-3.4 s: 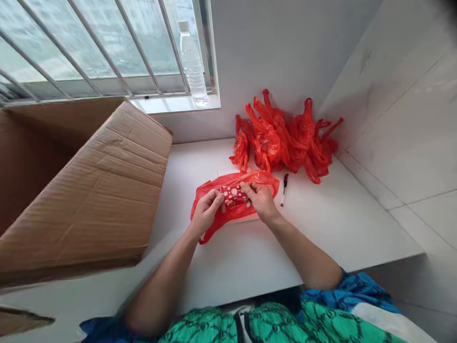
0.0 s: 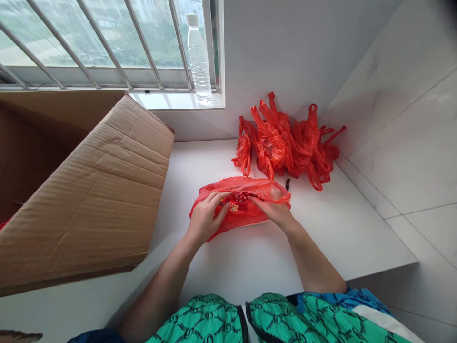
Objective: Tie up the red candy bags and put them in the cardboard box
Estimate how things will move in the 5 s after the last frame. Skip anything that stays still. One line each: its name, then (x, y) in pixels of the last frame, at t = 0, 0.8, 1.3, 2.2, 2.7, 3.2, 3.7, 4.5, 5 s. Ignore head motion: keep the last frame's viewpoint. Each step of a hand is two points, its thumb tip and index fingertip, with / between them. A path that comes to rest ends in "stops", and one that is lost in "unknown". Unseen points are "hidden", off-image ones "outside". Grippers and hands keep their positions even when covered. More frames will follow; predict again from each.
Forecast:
red plastic candy bag: (239, 203) (240, 202) (240, 203) (235, 203) (237, 206) (237, 204) (235, 208) (233, 191) (242, 197)
left hand: (228, 203)/(233, 195) (232, 203)/(229, 210) (230, 202)/(229, 194) (214, 202)/(214, 197) (222, 217)/(220, 203) (220, 210)/(218, 198) (201, 239)/(192, 239) (193, 131)/(180, 107) (234, 159)/(253, 164)
right hand: (251, 195)/(252, 189) (245, 195)/(245, 201) (246, 204)/(245, 209) (247, 200)/(243, 196) unknown

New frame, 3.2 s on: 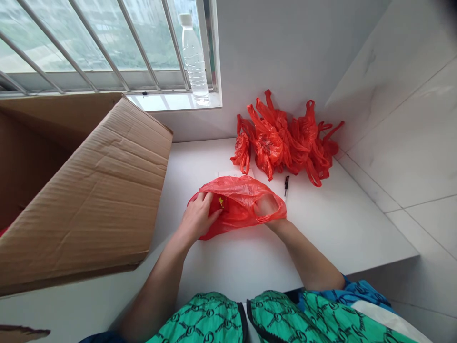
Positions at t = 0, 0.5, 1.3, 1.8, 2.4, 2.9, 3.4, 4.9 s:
red plastic candy bag: (236, 203) (233, 206) (230, 190) (239, 195) (238, 191) (233, 192) stops
left hand: (219, 210)/(217, 197) (201, 238)/(193, 238) (188, 132)/(175, 108) (230, 158)/(250, 163) (238, 178)/(236, 167) (222, 166)/(223, 160) (209, 177)/(200, 166) (230, 183)/(228, 171)
right hand: (244, 198)/(241, 191) (272, 229)/(273, 217) (294, 116)/(286, 118) (235, 172)/(227, 162) (237, 176)/(238, 166) (251, 196)/(250, 198) (271, 204)/(269, 184) (230, 190)/(232, 173)

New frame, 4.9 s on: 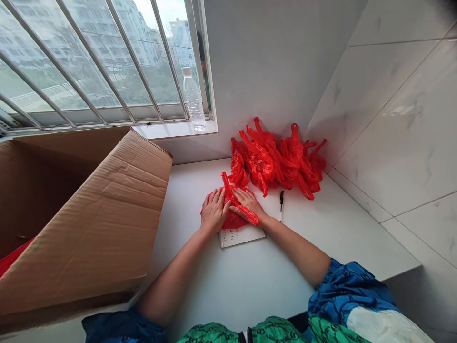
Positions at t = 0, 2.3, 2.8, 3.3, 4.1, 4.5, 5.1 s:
red plastic candy bag: (231, 210) (25, 257) hidden hidden hidden hidden hidden
red plastic candy bag: (238, 169) (238, 169) (238, 169) (236, 172) (234, 195) (240, 197) (229, 206)
left hand: (229, 201)/(226, 190) (7, 200)/outside unknown

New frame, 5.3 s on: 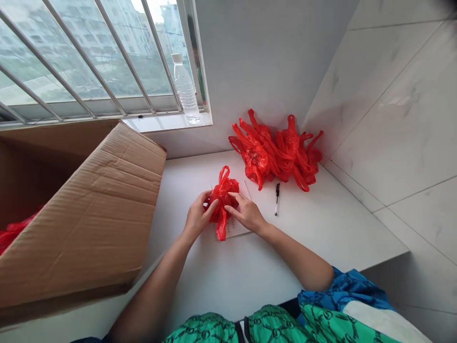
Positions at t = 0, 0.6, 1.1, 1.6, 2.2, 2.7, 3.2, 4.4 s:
red plastic candy bag: (223, 201) (227, 207) (234, 200) (235, 199) (237, 201) (237, 207) (241, 204) (238, 203)
left hand: (220, 200)/(218, 194) (210, 201)/(208, 189) (212, 191)/(213, 192) (210, 190)/(211, 192) (208, 191)/(209, 191) (205, 211)/(202, 216) (239, 211)/(233, 216) (223, 202)/(227, 194)
right hand: (225, 206)/(227, 195) (247, 199)/(248, 191) (252, 187)/(251, 192) (263, 180)/(262, 184) (268, 178)/(268, 178) (243, 206)/(245, 210) (248, 198)/(250, 195) (249, 210)/(241, 194)

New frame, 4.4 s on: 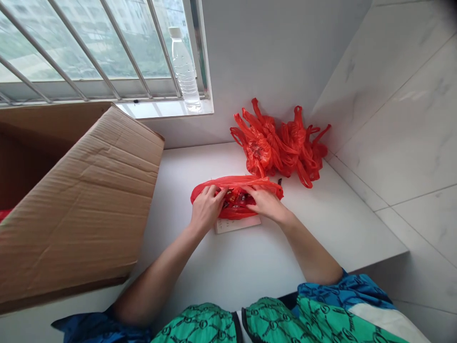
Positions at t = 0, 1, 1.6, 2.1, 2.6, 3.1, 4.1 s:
left hand: (222, 195)/(226, 188) (223, 206)/(229, 195) (238, 214)/(234, 209) (233, 201)/(231, 201) (225, 198)/(223, 202) (225, 203)/(225, 196) (225, 201)/(223, 191)
right hand: (249, 204)/(240, 187) (258, 174)/(253, 185) (246, 188)/(246, 186) (242, 196)/(240, 200) (240, 194)/(241, 201) (253, 190)/(253, 186) (251, 193)/(251, 191)

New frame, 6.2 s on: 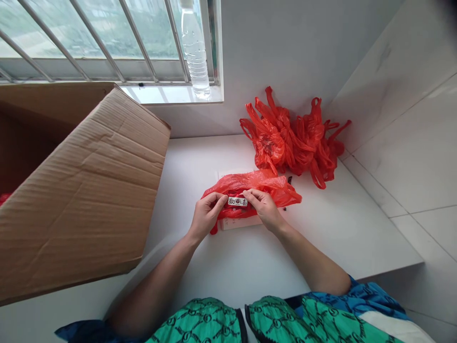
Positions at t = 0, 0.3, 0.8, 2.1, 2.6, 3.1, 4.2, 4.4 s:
small white and red wrapped candy: (238, 201) (238, 201) (239, 202) (238, 199) (253, 187) (256, 190) hidden hidden
small black wrapped candy: hidden hidden hidden hidden hidden (229, 192) (237, 200) (237, 198)
left hand: (227, 197)/(226, 208) (227, 197)/(225, 208) (228, 202)/(220, 215) (229, 201)/(222, 213) (229, 203)/(233, 192) (223, 197)/(228, 185) (230, 202)/(235, 192) (231, 203)/(236, 195)
right hand: (245, 192)/(241, 201) (244, 192)/(241, 202) (246, 192)/(241, 200) (240, 201)/(237, 197) (257, 187)/(255, 184) (265, 185)/(258, 185) (244, 199)/(240, 194) (262, 186)/(260, 191)

